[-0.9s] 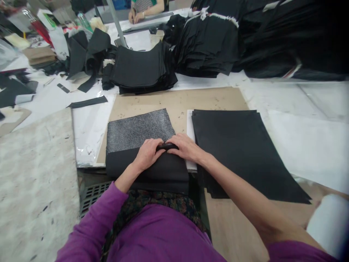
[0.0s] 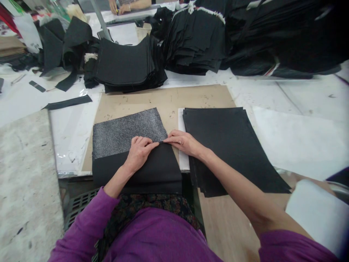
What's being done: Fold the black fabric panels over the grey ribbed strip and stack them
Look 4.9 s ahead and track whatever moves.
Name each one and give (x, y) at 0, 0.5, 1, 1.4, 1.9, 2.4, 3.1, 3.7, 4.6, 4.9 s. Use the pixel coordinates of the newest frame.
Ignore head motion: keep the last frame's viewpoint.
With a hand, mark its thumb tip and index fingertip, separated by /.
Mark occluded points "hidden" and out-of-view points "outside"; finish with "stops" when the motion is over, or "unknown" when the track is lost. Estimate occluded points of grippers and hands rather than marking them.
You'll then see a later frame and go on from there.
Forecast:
black fabric panel: (139, 169) (140, 170) (142, 171) (140, 170) (134, 168) (130, 170) (131, 168) (132, 169) (133, 169) (130, 170)
left hand: (153, 147)/(158, 144) (153, 149)/(159, 145) (148, 149)/(153, 145) (132, 153)/(139, 150) (128, 155)/(136, 150) (110, 159)/(119, 155) (95, 163)/(103, 158) (94, 167)/(102, 160) (106, 165)/(107, 159) (108, 165)/(106, 161)
right hand: (170, 142)/(163, 143) (176, 144)/(168, 145) (162, 152)/(154, 143) (161, 153)/(151, 146) (149, 157)/(139, 149) (146, 155)/(135, 149) (124, 161)/(112, 154) (108, 165)/(103, 159) (151, 155)/(143, 148) (153, 150)/(149, 146)

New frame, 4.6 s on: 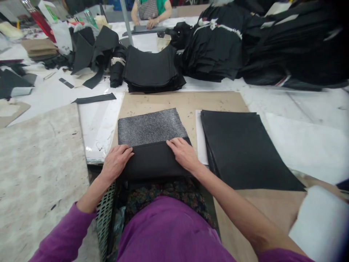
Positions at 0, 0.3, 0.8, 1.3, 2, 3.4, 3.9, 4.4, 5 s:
black fabric panel: (157, 160) (156, 160) (173, 159) (204, 153) (239, 146) stops
black fabric panel: hidden hidden (125, 168) (125, 168) (162, 160) (161, 158) (159, 158) stops
left hand: (132, 154)/(133, 149) (135, 155)/(132, 151) (124, 148)/(131, 147) (164, 148)/(165, 143) (178, 143)/(177, 143) (174, 141)/(178, 139) (174, 143)/(178, 140) (159, 144)/(164, 141) (154, 146)/(160, 142)
right hand: (174, 148)/(166, 142) (177, 144)/(172, 140) (186, 140)/(184, 142) unknown

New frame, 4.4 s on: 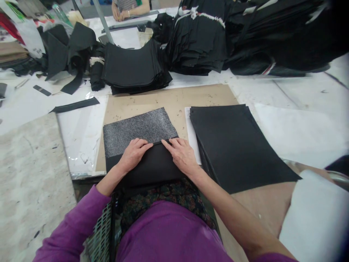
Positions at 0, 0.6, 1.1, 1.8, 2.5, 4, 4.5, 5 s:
black fabric panel: (148, 164) (149, 164) (149, 164) (149, 163) (151, 165) (155, 171) (134, 171) (135, 173)
left hand: (148, 149)/(153, 145) (142, 152)/(149, 147) (126, 155)/(134, 152) (114, 160)/(121, 154) (106, 163)/(116, 158) (125, 163)/(124, 155) (125, 168)/(123, 162) (122, 170)/(119, 168)
right hand: (172, 150)/(162, 141) (156, 153)/(149, 146) (155, 153)/(144, 147) (141, 157)/(129, 151) (137, 157)/(127, 152) (173, 149)/(164, 144) unknown

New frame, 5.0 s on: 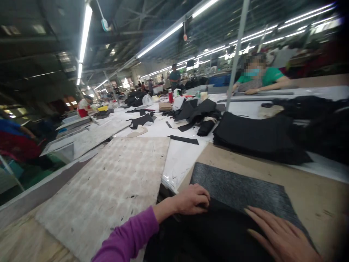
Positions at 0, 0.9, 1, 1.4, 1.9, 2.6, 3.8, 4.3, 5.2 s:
black fabric panel: hidden (243, 246) (243, 246) (243, 246) (240, 247) (240, 244) (236, 241) (242, 244) (239, 242)
left hand: (210, 215)/(207, 210) (216, 210)/(215, 197) (223, 212)/(224, 201) (285, 240)/(287, 236) (292, 250)/(294, 253) (289, 241)/(290, 242) (193, 192)/(193, 184) (284, 243)/(291, 239) (277, 234)/(289, 240)

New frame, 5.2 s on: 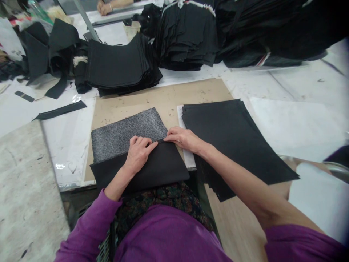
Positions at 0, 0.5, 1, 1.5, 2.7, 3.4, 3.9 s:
left hand: (152, 147)/(157, 144) (151, 148)/(157, 144) (138, 152)/(143, 146) (133, 156)/(140, 150) (99, 167)/(107, 160) (94, 172)/(101, 164) (81, 174)/(91, 168)
right hand: (169, 140)/(164, 142) (181, 139)/(173, 140) (164, 153)/(154, 143) (154, 154)/(147, 146) (125, 164)/(115, 157) (112, 168)/(105, 162) (111, 168)/(102, 163)

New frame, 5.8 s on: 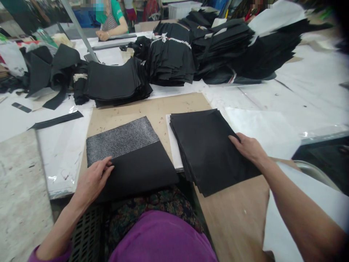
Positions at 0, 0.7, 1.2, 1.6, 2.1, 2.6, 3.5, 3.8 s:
left hand: (114, 168)/(114, 157) (151, 147)/(150, 147) (150, 149)/(149, 139) (147, 146)/(149, 143) (146, 148)/(151, 145) (147, 149)/(151, 145) (127, 157)/(135, 151) (116, 159)/(122, 154)
right hand: (230, 137)/(234, 141) (213, 131)/(210, 122) (157, 148)/(152, 142) (158, 141)/(154, 141) (160, 141)/(155, 144) (168, 139)/(161, 140) (147, 152)/(141, 148) (140, 157)/(130, 151)

